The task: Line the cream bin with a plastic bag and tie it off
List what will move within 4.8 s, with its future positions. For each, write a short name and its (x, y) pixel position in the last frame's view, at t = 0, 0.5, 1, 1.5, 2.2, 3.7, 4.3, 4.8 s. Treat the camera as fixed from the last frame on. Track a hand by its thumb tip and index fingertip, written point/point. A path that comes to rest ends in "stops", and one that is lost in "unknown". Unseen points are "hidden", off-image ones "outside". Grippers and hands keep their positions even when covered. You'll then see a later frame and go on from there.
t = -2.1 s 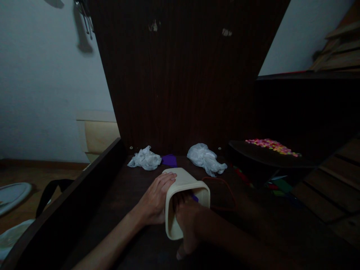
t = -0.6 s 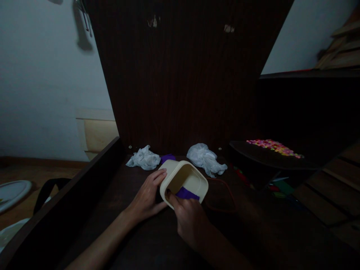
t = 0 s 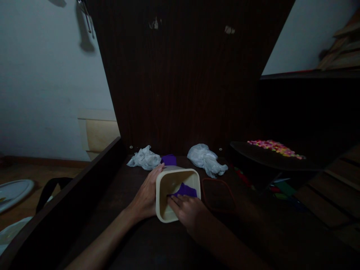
cream plastic bin: (178, 194) (178, 195) (179, 198) (177, 195) (180, 197) (181, 201) (179, 200) (183, 202)
purple cloth: (185, 192) (181, 202) (180, 205) (167, 198) (181, 206) (175, 216) (176, 203) (185, 212)
left hand: (170, 202)/(163, 170) (171, 203)/(166, 172) (170, 204)/(168, 175) (167, 198)/(166, 174) (171, 205)/(169, 176) (172, 209)/(172, 181) (170, 207)/(170, 178) (174, 208)/(175, 180)
right hand: (176, 207)/(167, 200) (183, 223)/(173, 203) (175, 252)/(173, 204) (147, 237)/(149, 201) (181, 263)/(176, 208) (165, 234)/(159, 219) (155, 251)/(153, 220) outside/(179, 212)

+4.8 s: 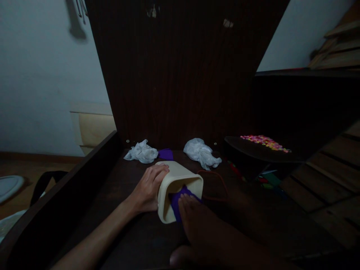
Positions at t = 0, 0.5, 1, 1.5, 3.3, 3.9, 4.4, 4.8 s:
purple cloth: (181, 200) (181, 188) (161, 209) hidden hidden (169, 212) (163, 191) (159, 200)
left hand: (170, 197)/(172, 170) (168, 198)/(167, 170) (169, 199)/(168, 171) (166, 194)/(168, 171) (169, 198)/(168, 171) (168, 200)/(166, 168) (164, 188)/(165, 167) (163, 191)/(164, 166)
right hand: (170, 261)/(175, 201) (166, 247)/(165, 195) (149, 262)/(148, 196) (139, 213)/(142, 196) (153, 252)/(155, 215) (171, 252)/(160, 214) (142, 219)/(145, 206) (156, 215)/(151, 204)

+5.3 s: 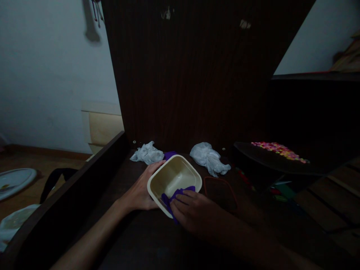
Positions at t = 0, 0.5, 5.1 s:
cream plastic bin: (174, 186) (178, 195) (185, 194)
purple cloth: (177, 200) (181, 203) (180, 179)
left hand: (167, 205)/(163, 163) (167, 212)/(164, 162) (178, 215)/(175, 171)
right hand: (175, 214)/(170, 208) (196, 239)/(176, 217) (172, 202)/(172, 200)

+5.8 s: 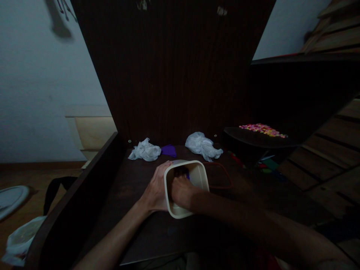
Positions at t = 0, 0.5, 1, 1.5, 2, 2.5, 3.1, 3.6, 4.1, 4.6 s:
cream plastic bin: (186, 188) (185, 183) (178, 173) (180, 175) (180, 175) (180, 177) (177, 169) (175, 166) stops
purple cloth: (183, 175) (186, 170) (181, 170) (180, 88) (167, 114) (160, 130) stops
white plastic bag: (145, 151) (145, 151) (145, 151) (145, 151) (145, 151) (145, 151) (147, 142) (172, 120) (167, 110) (167, 121)
left hand: (179, 202)/(172, 166) (178, 196)/(172, 163) (178, 197)/(169, 159) (180, 206)/(168, 163) (183, 208)/(169, 164) (184, 212)/(171, 163) (182, 198)/(166, 160) (168, 198)/(151, 156) (162, 136)/(139, 99) (152, 112)/(143, 115)
right hand: (171, 196)/(172, 191) (171, 196)/(172, 198) (182, 210)/(176, 197) (178, 130)/(174, 126) unknown

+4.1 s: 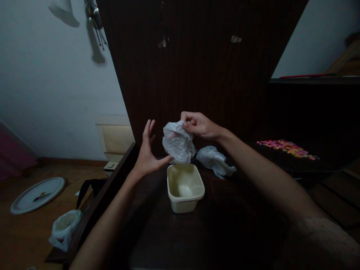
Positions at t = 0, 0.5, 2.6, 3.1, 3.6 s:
white plastic bag: (179, 142) (179, 145) (170, 182) (177, 191) (177, 191)
left hand: (174, 156)/(156, 124) (166, 133)/(159, 136) (191, 202)/(198, 195) (195, 222)/(200, 214) (198, 239)/(201, 219)
right hand: (183, 126)/(186, 128) (186, 138)/(188, 129) (162, 189)/(162, 186) (179, 202)/(179, 198) (163, 198)/(162, 193)

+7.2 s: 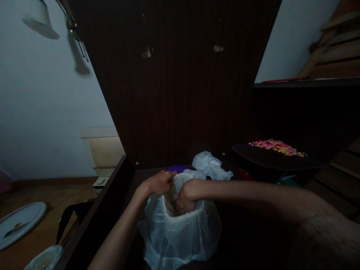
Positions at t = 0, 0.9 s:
left hand: (170, 184)/(180, 181) (181, 179)/(184, 177)
right hand: (161, 202)/(164, 203) (195, 185)/(192, 182)

